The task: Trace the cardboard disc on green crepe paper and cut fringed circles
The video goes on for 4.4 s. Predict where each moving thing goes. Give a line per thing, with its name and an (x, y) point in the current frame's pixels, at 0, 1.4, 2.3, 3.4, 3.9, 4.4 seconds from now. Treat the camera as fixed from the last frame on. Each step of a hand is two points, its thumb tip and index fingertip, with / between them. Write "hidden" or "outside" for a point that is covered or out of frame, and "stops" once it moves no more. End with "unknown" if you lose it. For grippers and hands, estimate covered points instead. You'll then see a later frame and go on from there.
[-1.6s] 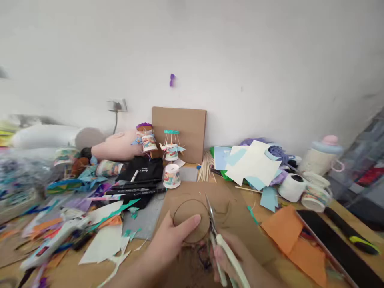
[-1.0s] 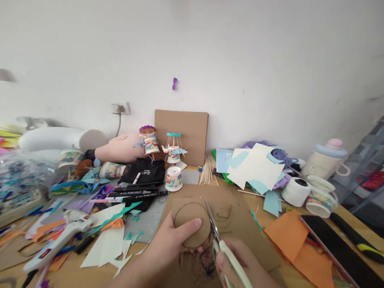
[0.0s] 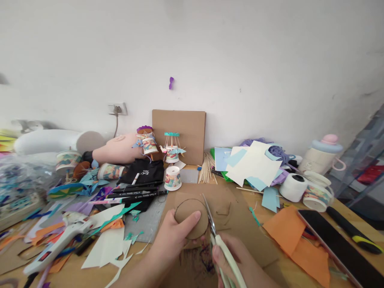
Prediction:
left hand: (204, 211)/(194, 210) (201, 209)/(196, 212) (204, 212)/(202, 210) (202, 215)/(201, 213) (200, 213)/(201, 212) (202, 207)/(198, 214)
right hand: (211, 246)/(206, 257) (205, 245)/(213, 264) (214, 243)/(210, 257) (210, 247)/(215, 266) (208, 246)/(215, 266) (210, 243)/(207, 258)

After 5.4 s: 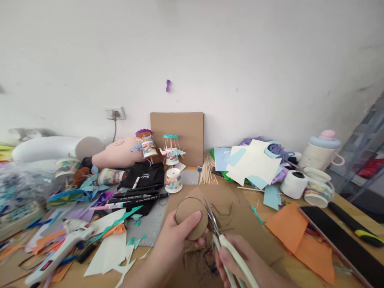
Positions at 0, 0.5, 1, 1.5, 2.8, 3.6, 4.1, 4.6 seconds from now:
white-handled scissors: (218, 236) (219, 235) (220, 235) (220, 236) (220, 232) (216, 227) (216, 223) (229, 217)
left hand: (203, 211)/(200, 218) (204, 213)/(199, 221) (206, 215)/(200, 224) (207, 215)/(200, 222) (201, 206)/(197, 210) (206, 208)/(200, 211) (207, 211)/(203, 213) (201, 206)/(197, 203)
right hand: (218, 251)/(217, 263) (219, 248)/(217, 270) (220, 248)/(218, 272) (217, 248)/(223, 275) (212, 235)/(218, 268) (216, 220)/(212, 257) (210, 222)/(217, 257) (228, 218)/(221, 237)

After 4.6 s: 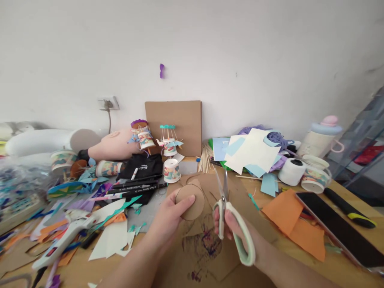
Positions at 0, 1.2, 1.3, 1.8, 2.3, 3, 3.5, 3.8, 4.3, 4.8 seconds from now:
white-handled scissors: (225, 205) (215, 227) stops
cardboard disc: (190, 202) (193, 216) (193, 215) (191, 215) (190, 215) (188, 213) (194, 216) (193, 217) (191, 216) (189, 217)
left hand: (197, 195)/(194, 193) (201, 206)/(193, 193) (201, 206)/(194, 193) (199, 207)/(192, 194) (200, 208)/(195, 194) (197, 207)/(194, 194) (207, 207)/(202, 211) (209, 209)/(202, 215) (206, 209)/(200, 211) (204, 213)/(200, 215)
right hand: (224, 205)/(218, 223) (215, 241)/(214, 252) (215, 244)/(214, 254) (211, 242)/(214, 254) (210, 242)/(217, 254) (207, 241)/(213, 257) (211, 240)/(207, 248) (212, 238)/(203, 246) (209, 234)/(199, 248) (208, 239)/(200, 252)

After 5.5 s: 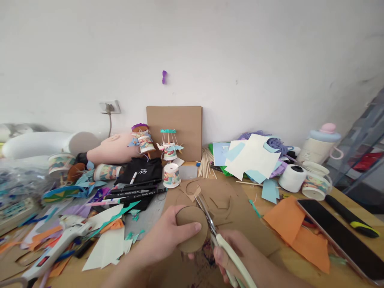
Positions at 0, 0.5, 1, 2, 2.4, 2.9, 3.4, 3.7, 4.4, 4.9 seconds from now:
white-handled scissors: (215, 234) (214, 238) (214, 240) (227, 211) (230, 208) (236, 204) (233, 205) (232, 211) (242, 197) (243, 197)
cardboard disc: (191, 229) (187, 231) (185, 232) (192, 214) (199, 215) (210, 214) (209, 217) (205, 226) (169, 194) (177, 205)
left hand: (207, 226)/(204, 228) (204, 231)/(202, 232) (202, 234)/(201, 232) (194, 200)/(198, 211) (194, 202)/(204, 220) (190, 203)/(199, 195) (189, 199)/(198, 187) (210, 217)/(209, 207) (167, 191)/(165, 186) (179, 199)/(180, 192)
right hand: (212, 249)/(209, 266) (205, 259)/(206, 274) (210, 256)/(210, 276) (215, 216)/(222, 238) (217, 218)/(218, 224) (219, 213)/(223, 220) (219, 213)/(221, 223) (212, 222)/(220, 226) (228, 202)/(229, 224) (230, 197)/(230, 214)

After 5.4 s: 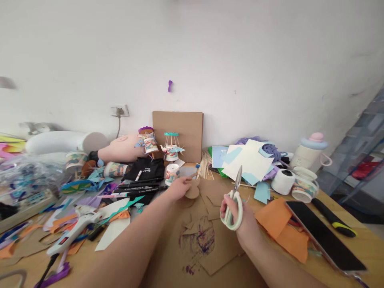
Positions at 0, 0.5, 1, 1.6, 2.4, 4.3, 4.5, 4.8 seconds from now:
white-handled scissors: (235, 194) (232, 190) (238, 181) (239, 181) (236, 182) (233, 184) (236, 184) (236, 196)
cardboard disc: (192, 191) (190, 199) (185, 198) stops
cut cardboard sheet: (217, 214) (217, 214) (217, 214) (217, 214) (217, 214) (227, 215) (228, 216) (186, 173)
curled cardboard trimmings: (190, 182) (190, 182) (190, 182) (204, 189) (184, 213) (137, 215) stops
left hand: (191, 189)/(193, 184) (190, 194)/(193, 187) (219, 222)/(218, 211) (203, 190)/(200, 193) (192, 232)/(196, 226) (212, 210)/(209, 213) (218, 202)/(211, 209) (175, 175)/(169, 183)
right hand: (223, 194)/(223, 207) (229, 195)/(234, 197) (232, 183)/(234, 190) (233, 183)/(234, 190) (230, 184)/(232, 189) (228, 191)/(232, 198) (229, 186)/(234, 195) (235, 205)/(227, 203)

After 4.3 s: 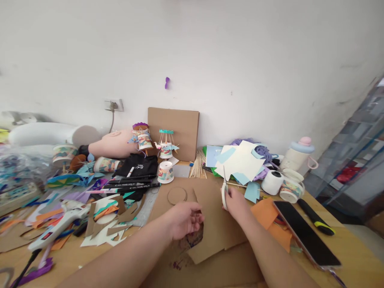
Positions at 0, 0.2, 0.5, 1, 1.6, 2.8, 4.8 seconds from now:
white-handled scissors: (225, 183) (227, 183) (226, 194) (198, 226) (197, 229) (193, 225) (224, 188)
cut cardboard sheet: (217, 213) (219, 214) (178, 170) (180, 174) (183, 178) (186, 181) (205, 197)
short cardboard strip: hidden hidden (174, 215) (173, 226) (168, 232) (173, 231) (123, 227)
left hand: (203, 208)/(200, 211) (210, 200)/(202, 206) (167, 172)/(161, 180) (168, 175)/(162, 182) (170, 177)/(165, 186) (174, 178)/(169, 187) (181, 215)/(182, 206)
right hand: (220, 189)/(223, 197) (221, 185)/(225, 194) (223, 203)/(217, 201) (197, 253)/(200, 248) (194, 250)/(201, 248) (186, 233)/(198, 248) (228, 196)/(230, 202)

